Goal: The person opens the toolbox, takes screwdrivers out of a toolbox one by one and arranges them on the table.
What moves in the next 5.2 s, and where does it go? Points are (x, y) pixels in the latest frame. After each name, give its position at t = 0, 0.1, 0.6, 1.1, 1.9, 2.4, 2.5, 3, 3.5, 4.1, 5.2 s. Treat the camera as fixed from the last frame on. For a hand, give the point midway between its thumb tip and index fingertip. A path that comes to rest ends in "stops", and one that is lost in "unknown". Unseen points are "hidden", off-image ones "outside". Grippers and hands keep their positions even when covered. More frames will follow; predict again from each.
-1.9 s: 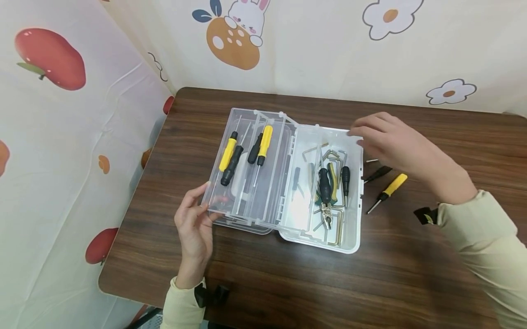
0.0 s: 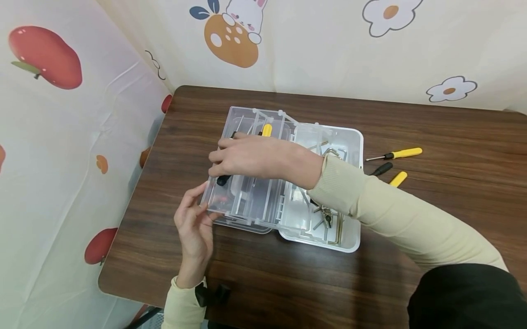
long black screwdriver: (223, 178) (221, 179) (242, 163) (353, 148) (413, 197) (411, 198) (411, 199) (430, 199) stops
yellow-handled screwdriver: (229, 147) (229, 147) (229, 147) (229, 147) (229, 147) (229, 147) (229, 147) (229, 147) (229, 147) (223, 163) (280, 152)
right hand: (224, 177) (223, 178) (249, 157) (367, 148) (417, 195) (417, 199) (413, 197) (388, 177) (299, 153) (225, 160) (286, 156)

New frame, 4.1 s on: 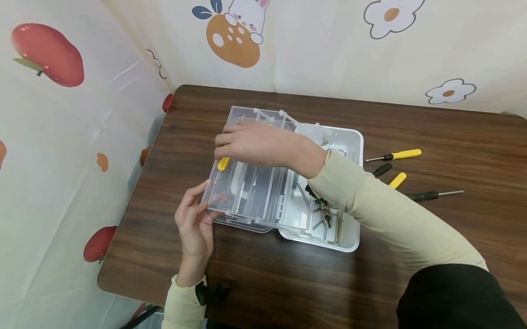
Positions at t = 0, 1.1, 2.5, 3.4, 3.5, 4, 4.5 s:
yellow-handled screwdriver: (224, 162) (281, 151) (425, 175) (434, 175) stops
right hand: (226, 159) (286, 155) (428, 179) (349, 144) (332, 139) (278, 138) (265, 147)

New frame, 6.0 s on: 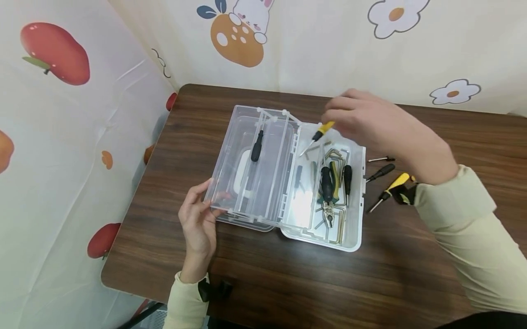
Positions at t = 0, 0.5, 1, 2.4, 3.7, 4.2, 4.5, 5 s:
yellow-handled screwdriver: (321, 132) (399, 144) (422, 162) stops
small black screwdriver: (257, 147) (257, 147) (257, 147) (257, 147) (258, 156) (259, 160) (264, 149) (325, 142)
right hand: (332, 126) (411, 146) (435, 164) (374, 143) (261, 156) (262, 158) (267, 157) (329, 155)

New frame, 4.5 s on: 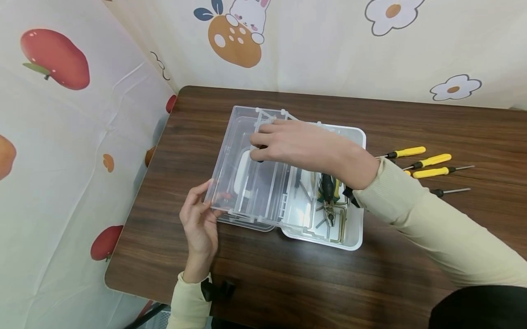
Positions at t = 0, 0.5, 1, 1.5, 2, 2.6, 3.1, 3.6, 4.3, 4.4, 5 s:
small black screwdriver: (262, 149) (323, 141) (374, 164) (414, 181) (415, 184) hidden hidden (422, 180) stops
large black screwdriver: (327, 185) (327, 185) (327, 185) (327, 185) (327, 185) (327, 185) (327, 185) (327, 195) (325, 186) (325, 188) (358, 188)
right hand: (266, 157) (328, 154) (394, 162) (420, 180) (422, 187) (385, 176) (344, 181) (328, 192) (330, 197) (331, 199) (367, 199)

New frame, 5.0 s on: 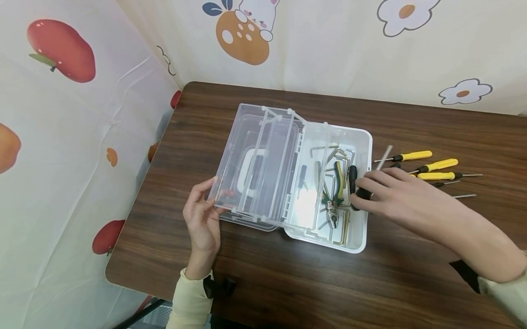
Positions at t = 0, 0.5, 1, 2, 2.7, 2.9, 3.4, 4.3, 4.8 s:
large black screwdriver: (365, 191) (425, 216) (435, 225) hidden (433, 225) stops
small black screwdriver: (352, 178) (352, 178) (352, 178) (352, 178) (352, 178) (349, 185) (348, 188) (353, 191) (396, 195)
right hand: (373, 202) (417, 227) (428, 235) (406, 214) (354, 176) (350, 179) (351, 186) (363, 190) (409, 197)

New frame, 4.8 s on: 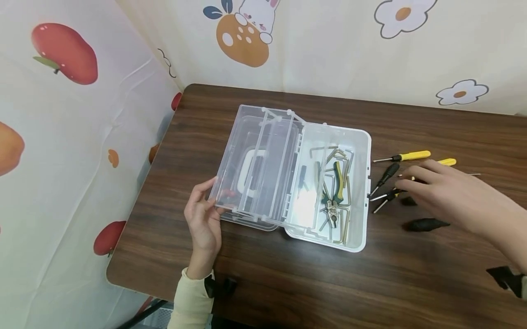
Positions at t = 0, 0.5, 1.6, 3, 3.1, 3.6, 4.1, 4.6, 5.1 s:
small black screwdriver: (394, 193) (397, 207) (402, 214) stops
white toolbox with clear lid: (295, 177) (295, 177) (295, 177) (296, 179) (296, 178) (290, 173) (293, 170) (297, 168) (299, 166)
left hand: (213, 190) (213, 190) (213, 190) (220, 187) (220, 186) (212, 179) (212, 175) (222, 180) (226, 179)
right hand: (407, 196) (409, 213) (376, 205) (366, 185) (366, 185) (359, 187) (358, 187) (361, 188) (363, 188)

